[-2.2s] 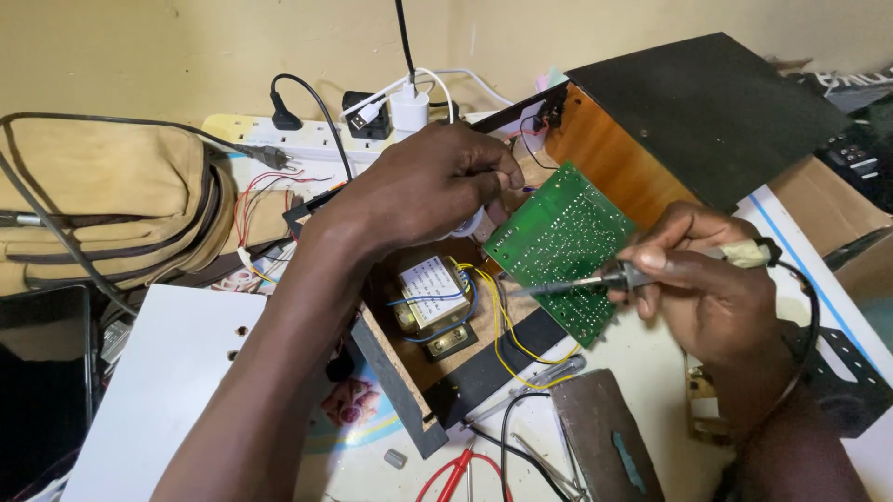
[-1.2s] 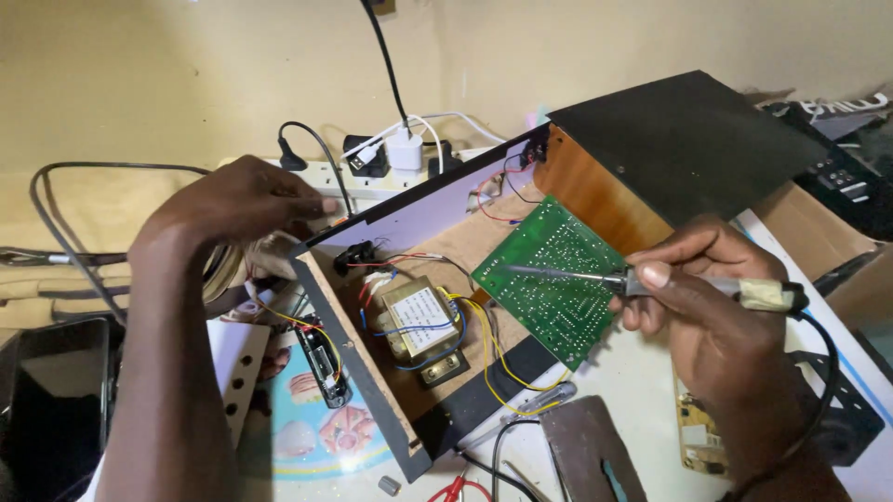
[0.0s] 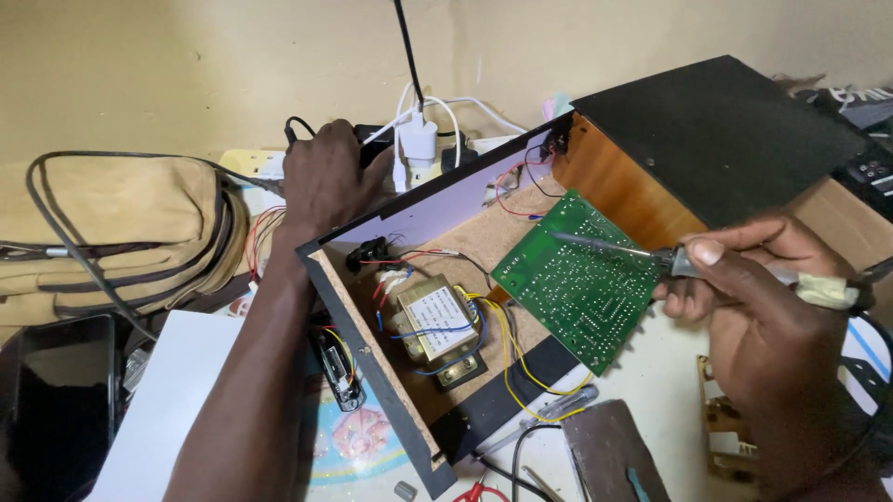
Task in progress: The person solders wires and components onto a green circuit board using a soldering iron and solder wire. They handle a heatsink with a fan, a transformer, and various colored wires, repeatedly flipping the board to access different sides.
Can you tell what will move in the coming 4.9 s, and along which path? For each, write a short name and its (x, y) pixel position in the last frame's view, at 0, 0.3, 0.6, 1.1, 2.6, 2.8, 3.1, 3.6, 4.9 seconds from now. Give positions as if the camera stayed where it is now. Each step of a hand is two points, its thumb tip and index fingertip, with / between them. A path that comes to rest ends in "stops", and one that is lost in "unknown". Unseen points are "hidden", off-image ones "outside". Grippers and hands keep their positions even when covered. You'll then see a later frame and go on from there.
soldering iron: (687, 261) (687, 260) (689, 260) (689, 260) (699, 249) (706, 240) (702, 245) (709, 248) (714, 247)
black power adapter: (373, 144) (373, 142) (371, 139) (343, 109) hidden hidden hidden hidden hidden
left hand: (393, 146)/(348, 159) (389, 147)/(350, 149) (389, 144)/(351, 149) (356, 103)/(329, 122) outside outside outside (231, 272)/(237, 273) unknown
right hand: (701, 243)/(697, 257) (703, 240)/(698, 259) (704, 242)/(699, 254) (701, 242)/(698, 256) (724, 234)/(711, 264) (713, 242)/(696, 267) (724, 228)/(712, 247) (733, 232)/(728, 232) (735, 226)/(737, 235)

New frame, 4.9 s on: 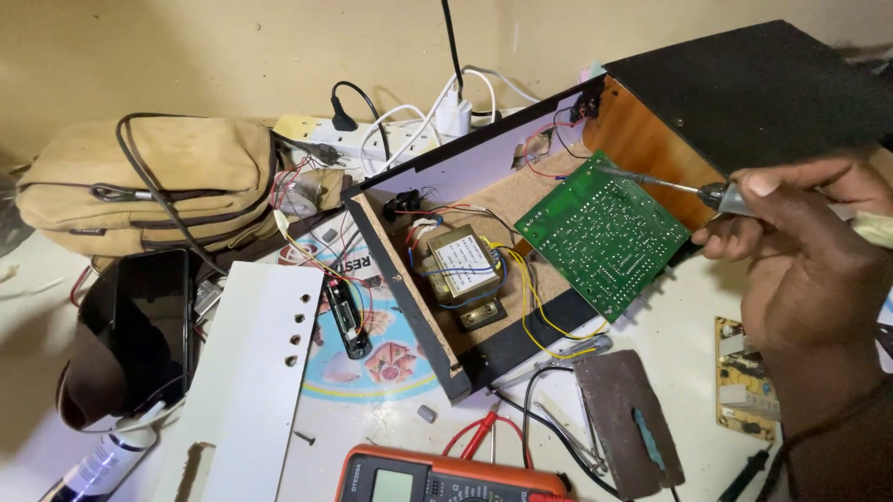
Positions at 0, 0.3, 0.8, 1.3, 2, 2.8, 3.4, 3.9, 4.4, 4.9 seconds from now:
soldering iron: (733, 198) (731, 195) (731, 195) (714, 197) (748, 184) (737, 203) (771, 202) (794, 189) (737, 203) (695, 215)
spool of solder wire: (296, 192) (296, 192) (296, 192) (296, 192) (296, 192) (296, 192) (296, 192) (296, 192) (296, 192) (328, 142)
right hand: (754, 176)/(757, 186) (752, 176)/(749, 185) (753, 173)/(748, 184) (729, 178)/(716, 173) (765, 174)/(749, 163) (760, 176)/(740, 181) (769, 181)/(757, 169) (787, 249)/(754, 166) (770, 213)/(743, 178) (709, 201)/(700, 194)

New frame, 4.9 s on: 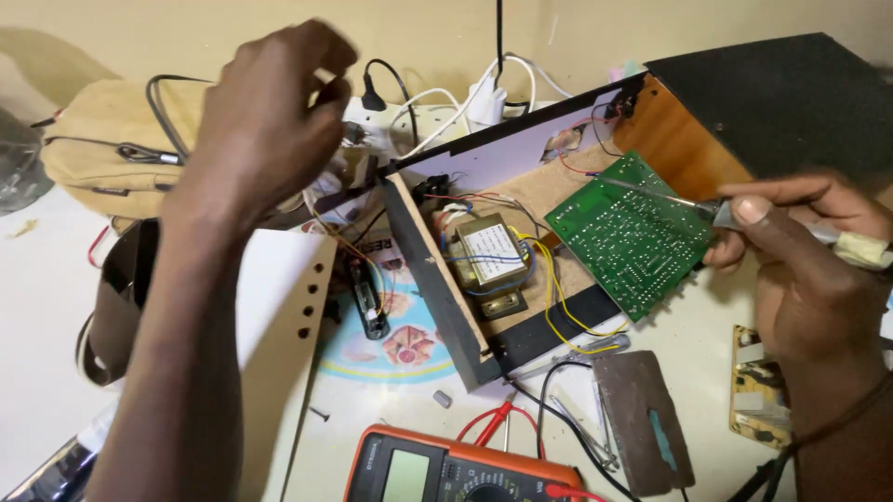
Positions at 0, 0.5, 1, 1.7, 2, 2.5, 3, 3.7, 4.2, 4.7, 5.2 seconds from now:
soldering iron: (730, 215) (759, 200) (699, 208) (683, 218) (678, 221) (672, 219) (679, 213) (677, 215) (679, 229) (722, 225) (688, 228)
spool of solder wire: (356, 131) (407, 77) outside (494, 105) (516, 131) (534, 192) (532, 162) (529, 200) (530, 204) stops
left hand: (320, 104)/(355, 63) (331, 166)/(341, 166) outside (523, 46)/(521, 69) (547, 83)/(535, 105) (555, 151)/(541, 162) (546, 117)/(542, 129) (550, 166)/(543, 179) (553, 168)/(558, 179) stops
right hand: (746, 201)/(736, 194) (779, 186)/(765, 181) (723, 188)/(699, 194) (691, 207)/(687, 209) (686, 207)/(690, 215) (682, 202)/(687, 216) (689, 190)/(686, 215) (684, 188)/(687, 215) (680, 204)/(690, 227) (737, 188)/(726, 216) (698, 197)/(702, 231)

